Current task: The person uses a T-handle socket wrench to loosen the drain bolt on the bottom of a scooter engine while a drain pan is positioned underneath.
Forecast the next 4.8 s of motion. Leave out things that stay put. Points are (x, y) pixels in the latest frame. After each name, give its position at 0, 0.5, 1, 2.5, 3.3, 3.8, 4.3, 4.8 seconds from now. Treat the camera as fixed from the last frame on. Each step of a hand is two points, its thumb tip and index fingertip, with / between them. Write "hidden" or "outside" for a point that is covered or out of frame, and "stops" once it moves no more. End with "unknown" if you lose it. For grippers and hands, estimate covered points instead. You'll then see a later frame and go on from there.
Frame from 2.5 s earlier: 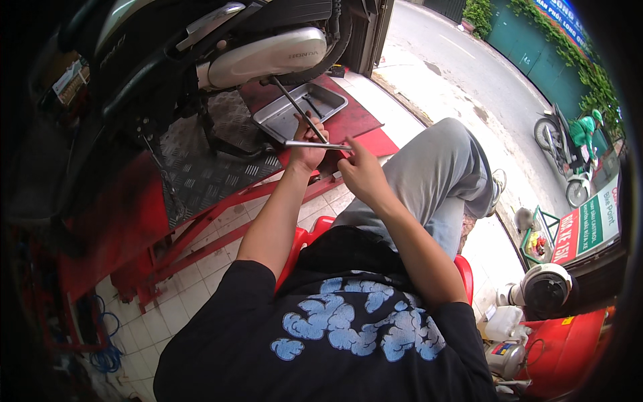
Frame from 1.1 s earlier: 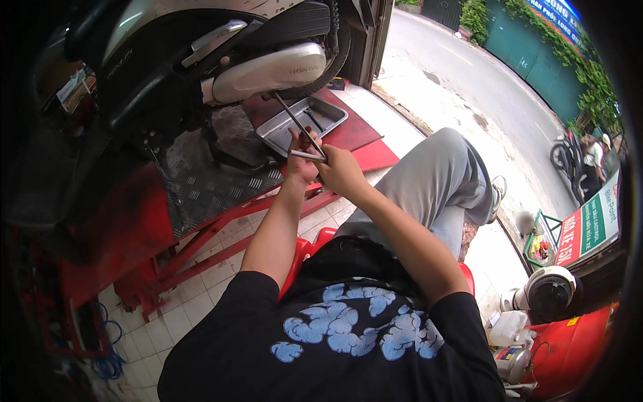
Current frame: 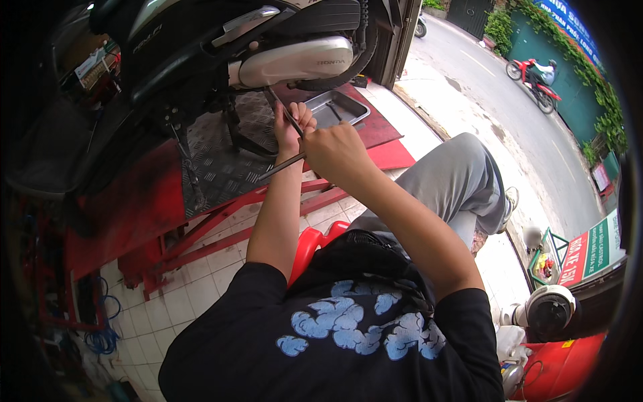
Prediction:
metal T-handle socket wrench: (293, 124) (296, 132) (287, 144) (286, 144) (281, 144) (293, 142) stops
left hand: (275, 100)/(291, 121) (289, 139)/(314, 135) (276, 145)/(295, 147) (277, 137)/(288, 136) (272, 137)/(286, 137) (289, 148)/(307, 158) (291, 143)/(296, 160) (287, 140)/(299, 158)
right hand: (313, 152)/(318, 150) (309, 161)/(319, 156) (312, 216)/(300, 184) (302, 221)/(301, 183) (303, 192)/(310, 185) (299, 210)/(300, 189) (303, 213)/(298, 173) (320, 198)/(324, 161)

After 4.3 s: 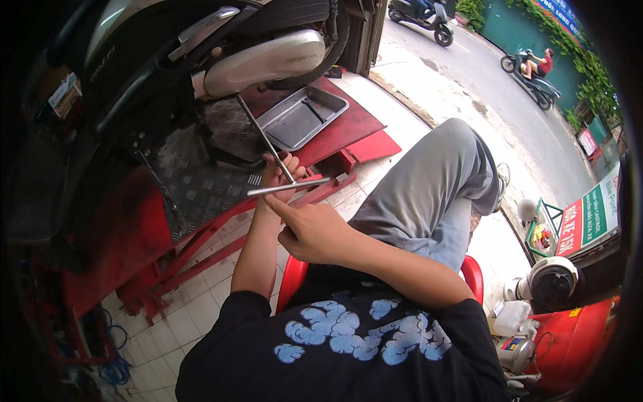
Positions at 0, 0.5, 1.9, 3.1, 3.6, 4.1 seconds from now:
left hand: (270, 151)/(277, 169) (265, 149)/(281, 165) (261, 150)/(277, 154) (253, 149)/(267, 152) (256, 136)/(275, 143) (261, 135)/(276, 146)
right hand: (292, 227)/(281, 185) (307, 209)/(307, 168) (292, 216)/(279, 178) (276, 209)/(301, 204) (281, 168)/(296, 202) (297, 163)/(280, 184)

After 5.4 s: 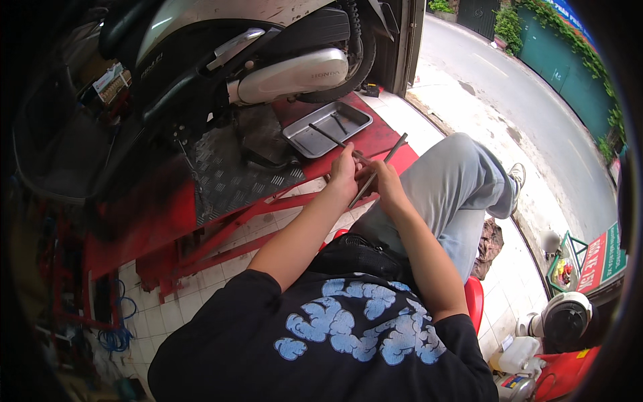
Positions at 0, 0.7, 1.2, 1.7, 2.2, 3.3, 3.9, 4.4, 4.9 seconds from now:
metal T-handle socket wrench: (347, 149) (348, 157) (348, 158) (348, 158) (327, 145) (323, 141) (334, 127) (339, 145) (331, 134)
left hand: (348, 144)/(356, 155) (348, 152)/(354, 165) (348, 154)/(355, 166) (344, 151)/(352, 163) (322, 134)/(333, 146) (318, 129)/(329, 142) (325, 117)/(338, 127) (332, 133)/(342, 135) (326, 125)/(337, 130)
right hand: (372, 162)/(357, 177) (358, 169)/(351, 184) (357, 169)/(352, 184) (353, 172)/(350, 183) (349, 181)/(343, 173) (347, 187)/(342, 169) (360, 161)/(348, 165) (359, 159)/(352, 177) (355, 167)/(349, 174)

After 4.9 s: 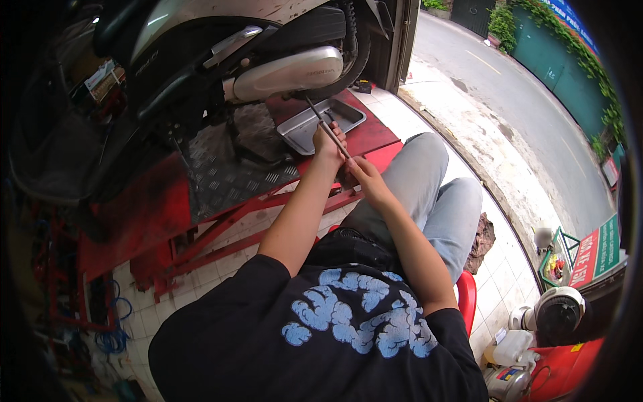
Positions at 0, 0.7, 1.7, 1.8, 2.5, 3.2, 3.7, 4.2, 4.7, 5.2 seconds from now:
metal T-handle socket wrench: (327, 129) (319, 126) (322, 126) (322, 126) (325, 121) (330, 127) (327, 128) (336, 120) (311, 126) (327, 124)
left hand: (321, 120)/(331, 125) (316, 117)/(325, 123) (318, 118)/(326, 123) (318, 118)/(326, 123) (317, 111)/(334, 118) (316, 117)/(334, 123) (315, 115)/(331, 126) (317, 112)/(338, 118) (302, 107)/(317, 111) (313, 105)/(322, 110)
right hand: (349, 161)/(344, 168) (354, 169)/(352, 169) (354, 170)/(352, 170) (354, 170)/(352, 170) (368, 154)/(352, 162) (345, 145)/(339, 149) (341, 147)/(336, 148) (373, 121)/(361, 126) (315, 150)/(320, 160) (341, 132)/(350, 150)

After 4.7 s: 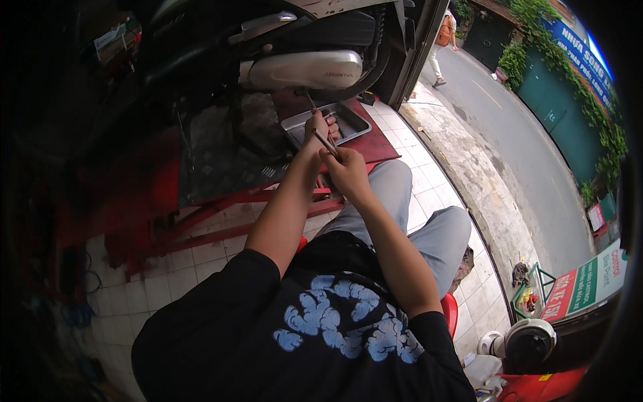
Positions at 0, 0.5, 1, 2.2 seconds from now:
metal T-handle socket wrench: (320, 127) (337, 127) (330, 125) (333, 134)
right hand: (322, 151)/(325, 162) (352, 138)/(358, 158) (339, 138)/(343, 158) (339, 150)/(339, 168)

